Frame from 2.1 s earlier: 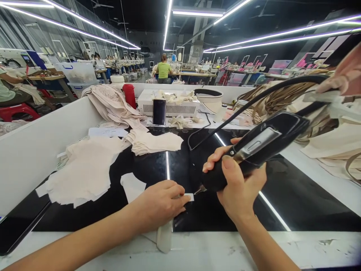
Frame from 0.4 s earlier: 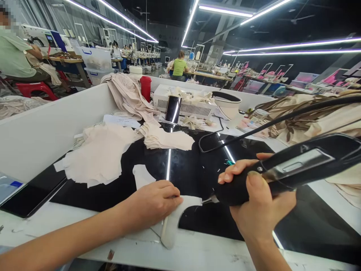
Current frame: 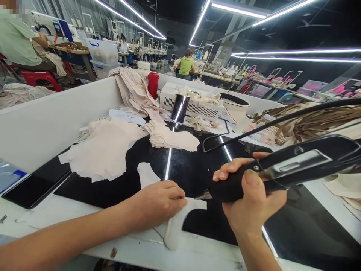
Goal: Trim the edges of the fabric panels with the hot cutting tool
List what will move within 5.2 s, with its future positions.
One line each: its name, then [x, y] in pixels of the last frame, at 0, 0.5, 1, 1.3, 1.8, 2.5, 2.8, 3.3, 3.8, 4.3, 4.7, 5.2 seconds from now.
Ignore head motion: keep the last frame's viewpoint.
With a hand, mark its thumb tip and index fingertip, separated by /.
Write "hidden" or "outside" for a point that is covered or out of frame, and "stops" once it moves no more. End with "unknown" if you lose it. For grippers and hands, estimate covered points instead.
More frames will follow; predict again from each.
black hot cutting tool: [285, 169] [296, 172] [297, 183] [311, 186] [308, 191] [316, 212] [316, 215] [318, 203] [285, 178] [272, 174] [270, 177] [257, 167]
cream fabric panel: [170, 203] [170, 203] [170, 203] [170, 203] [169, 201] [165, 196] stops
left hand: [180, 201]/[186, 207] [180, 201]/[187, 205] [181, 202]/[186, 207] [180, 202]/[186, 206] [163, 199]/[177, 202] [163, 201]/[172, 208] [174, 216]/[175, 208] [186, 251]/[188, 211] [188, 255]/[189, 212] [185, 251]/[188, 212] [180, 247]/[185, 213] [180, 248]/[185, 213]
right hand: [241, 163]/[254, 157] [249, 164]/[267, 159] [250, 174]/[263, 165] [258, 175]/[274, 167] [256, 179]/[273, 172] [252, 195]/[275, 186] [248, 194]/[272, 187] [259, 185]/[276, 178] [235, 170]/[252, 164] [227, 168]/[244, 163] [227, 168]/[245, 163] [216, 161]/[233, 156]

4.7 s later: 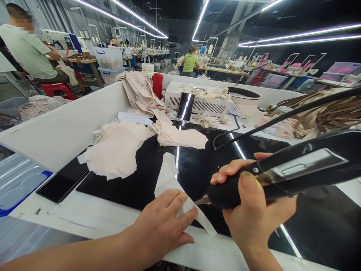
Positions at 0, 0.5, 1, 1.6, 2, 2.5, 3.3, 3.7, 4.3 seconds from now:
black hot cutting tool: [285, 171] [273, 161] [277, 165] [333, 182] [332, 193] [334, 204] [333, 205] [311, 190] [300, 177]
left hand: [193, 243]/[196, 210] [193, 244]/[196, 210] [194, 244]/[197, 210] [172, 201]/[180, 198] [179, 203]/[181, 203] [202, 218]/[204, 220] [197, 217]/[206, 218] [193, 215]/[205, 219] [199, 230]/[208, 220]
right hand: [237, 163]/[258, 157] [225, 156]/[244, 151] [231, 161]/[250, 155] [281, 177]/[296, 164] [286, 190]/[293, 174] [282, 196]/[293, 178] [287, 193]/[298, 175] [263, 177]/[282, 167] [252, 167]/[269, 160]

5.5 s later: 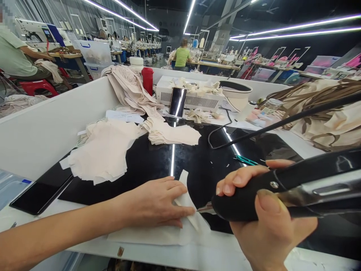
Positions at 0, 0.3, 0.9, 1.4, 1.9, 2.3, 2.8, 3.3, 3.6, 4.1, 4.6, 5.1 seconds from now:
cream fabric panel: [172, 222] [170, 221] [172, 221] [171, 219] [169, 221] [168, 224] [204, 233] [164, 195] [168, 142] [169, 131] [169, 133] [175, 135]
left hand: [185, 224]/[193, 212] [186, 224]/[193, 211] [186, 225]/[195, 211] [187, 225]/[196, 210] [185, 214]/[194, 198] [185, 192]/[184, 192] [182, 172]/[179, 179] unknown
right hand: [254, 181]/[269, 165] [247, 171]/[264, 158] [230, 154]/[251, 148] [225, 147]/[245, 142] [224, 142]/[244, 138] [245, 152]/[274, 143] [188, 190]/[188, 187] [165, 165]/[169, 168] [179, 148]/[176, 154] [192, 138]/[181, 133] [193, 142]/[179, 132] [191, 145]/[179, 135]

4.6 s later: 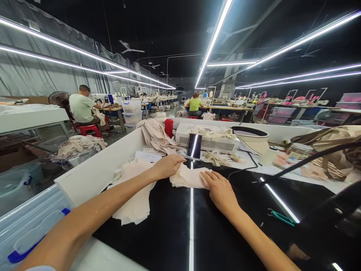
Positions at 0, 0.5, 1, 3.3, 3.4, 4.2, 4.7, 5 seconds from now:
black hot cutting tool: [336, 218] [336, 218] [336, 218] [336, 218] [336, 218] [336, 218] [336, 211] [281, 203]
cream fabric panel: [134, 192] [134, 192] [133, 193] [197, 216] [183, 235] [183, 268] [183, 270] [183, 270]
left hand: [179, 163]/[186, 162] [187, 178]/[186, 170] [145, 168]/[141, 164] [168, 201]/[168, 206] [168, 237]/[158, 230] outside/[201, 265] outside outside
right hand: [216, 186]/[199, 174] [214, 190]/[199, 177] [206, 197]/[191, 186] [207, 208]/[208, 210] [206, 226]/[206, 225] unknown

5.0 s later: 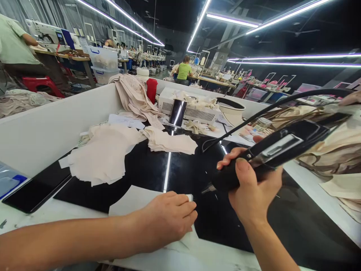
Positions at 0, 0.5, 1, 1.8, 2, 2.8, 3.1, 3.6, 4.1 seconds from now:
black hot cutting tool: [268, 153] [265, 158] [264, 160] [261, 159] [269, 160] [261, 159] [259, 160] [257, 159] [257, 156]
cream fabric panel: [155, 212] [151, 215] [149, 214] stops
left hand: [192, 224]/[191, 217] [193, 226]/[192, 216] [194, 225]/[191, 215] [192, 229]/[189, 211] [193, 228]/[189, 209] [193, 227]/[189, 210] [190, 225]/[188, 210] [193, 226]/[189, 209] [188, 221]/[187, 207]
right hand: [232, 155]/[252, 140] [232, 158]/[244, 144] [230, 162]/[242, 145] [228, 161]/[243, 144] [235, 159]/[248, 142] [229, 160]/[244, 145] [225, 159]/[242, 144] [223, 159]/[239, 144] [221, 158]/[237, 145]

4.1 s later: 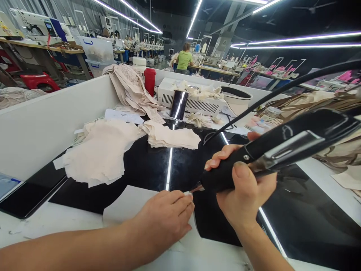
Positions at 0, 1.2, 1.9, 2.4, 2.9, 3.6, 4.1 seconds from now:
black hot cutting tool: [274, 151] [309, 171] [310, 168] [307, 169] [317, 180] [305, 193] [298, 173]
cream fabric panel: [149, 212] [145, 192] [144, 191] [144, 192] [145, 191] [155, 192] [156, 191]
right hand: [232, 155]/[250, 138] [254, 174]/[271, 156] [257, 171]/[272, 152] [256, 172]/[274, 154] [257, 177]/[274, 159] [267, 181]/[290, 162] [257, 167]/[280, 149]

